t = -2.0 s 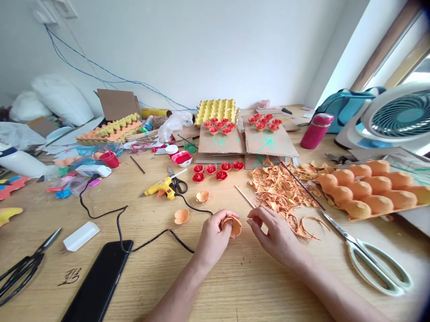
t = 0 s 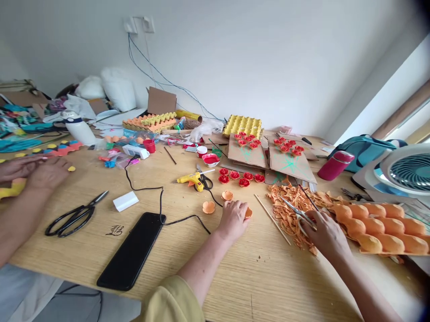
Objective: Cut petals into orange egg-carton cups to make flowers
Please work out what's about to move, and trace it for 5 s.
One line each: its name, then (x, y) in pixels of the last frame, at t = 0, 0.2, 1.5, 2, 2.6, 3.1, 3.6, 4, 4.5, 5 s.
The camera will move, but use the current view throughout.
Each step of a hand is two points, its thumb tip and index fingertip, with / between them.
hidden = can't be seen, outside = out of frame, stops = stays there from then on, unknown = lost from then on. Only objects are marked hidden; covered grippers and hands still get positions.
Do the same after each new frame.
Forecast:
orange egg-carton flower cup: (209, 207) (209, 207) (264, 219) (213, 185) hidden hidden hidden hidden hidden (226, 187)
thin pale wooden stick: (272, 219) (272, 219) (282, 210) (278, 216) (270, 225) (271, 227) (270, 226) (269, 226) (268, 227) (272, 222)
left hand: (249, 220)/(251, 209) (256, 225)/(254, 207) (272, 234)/(268, 215) (224, 190)/(216, 185) (198, 182)/(195, 189) (197, 185)/(193, 185) (202, 183)/(204, 181) (202, 182)/(205, 182) (204, 182)/(206, 181) (231, 192)/(229, 180)
right hand: (303, 220)/(306, 218) (301, 217)/(301, 215) (284, 215)/(279, 213) (280, 221)/(275, 218) (275, 228)/(270, 232) (277, 229)/(270, 233) (275, 229)/(269, 232) (274, 230)/(268, 232) (273, 231)/(266, 232) (278, 226)/(271, 226)

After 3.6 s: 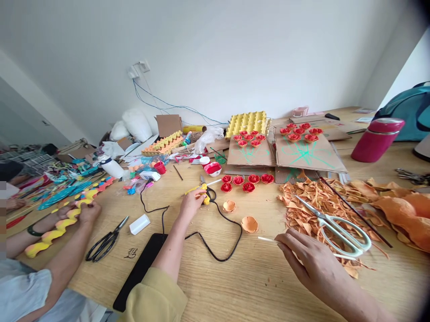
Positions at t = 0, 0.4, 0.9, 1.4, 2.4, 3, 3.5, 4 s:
orange egg-carton flower cup: hidden hidden hidden (219, 200) (263, 248) (262, 239) (265, 241) (267, 245)
thin pale wooden stick: (276, 241) (277, 240) (276, 241) (280, 235) (286, 230) (284, 240) (288, 247) (290, 249)
left hand: (205, 196)/(207, 193) (205, 194)/(208, 193) (205, 195)/(208, 193) (224, 205)/(222, 191) (274, 268)/(275, 247) (275, 256)/(273, 235) (274, 257)/(275, 239) (273, 258)/(275, 241)
right hand: (281, 245)/(275, 248) (281, 245)/(276, 247) (280, 246)/(274, 247) (285, 241)/(278, 239) (291, 237)/(282, 232) (283, 242)/(276, 241) (280, 243)/(276, 245) (278, 244)/(276, 245)

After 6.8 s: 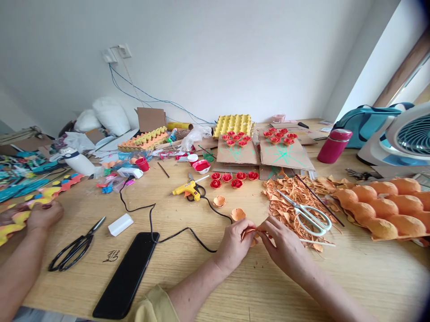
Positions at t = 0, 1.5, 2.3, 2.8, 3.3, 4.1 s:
right hand: (259, 231)/(259, 237) (261, 231)/(259, 237) (260, 231)/(253, 230) stops

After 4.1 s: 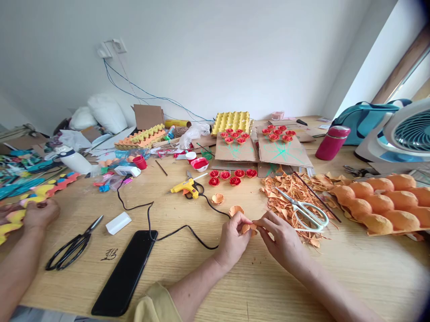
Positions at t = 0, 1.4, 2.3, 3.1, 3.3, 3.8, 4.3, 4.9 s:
thin pale wooden stick: (304, 230) (274, 224) (307, 239) (306, 238) (306, 235) (306, 233) (306, 231) (305, 228)
left hand: (251, 229)/(250, 227) (251, 220)/(253, 220) (247, 230)/(255, 215) (251, 228)/(255, 223) (252, 228)/(255, 223) (254, 228)/(254, 223) (253, 224)/(254, 225) (254, 227)/(253, 227)
right hand: (258, 227)/(250, 226) (264, 220)/(262, 224) (260, 227)/(250, 224) (260, 227)/(254, 231) (260, 228)/(254, 232) (261, 227)/(254, 232) (258, 225)/(252, 226) (258, 225)/(254, 229)

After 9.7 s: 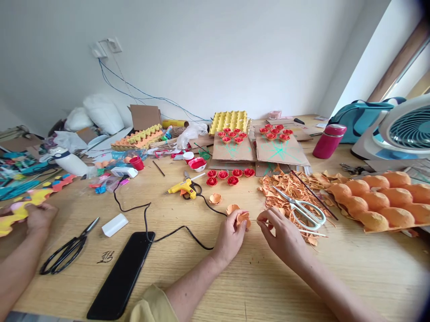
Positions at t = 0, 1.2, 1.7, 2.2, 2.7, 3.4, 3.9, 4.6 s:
orange egg-carton flower cup: (243, 220) (247, 225) stops
left hand: (246, 221)/(249, 213) (250, 224)/(251, 224) (250, 224)/(251, 226) (250, 225)/(249, 222) (251, 223)/(249, 224) (253, 225)/(253, 229) stops
right hand: (260, 221)/(258, 225) (256, 225)/(249, 222) (259, 226)/(252, 230) stops

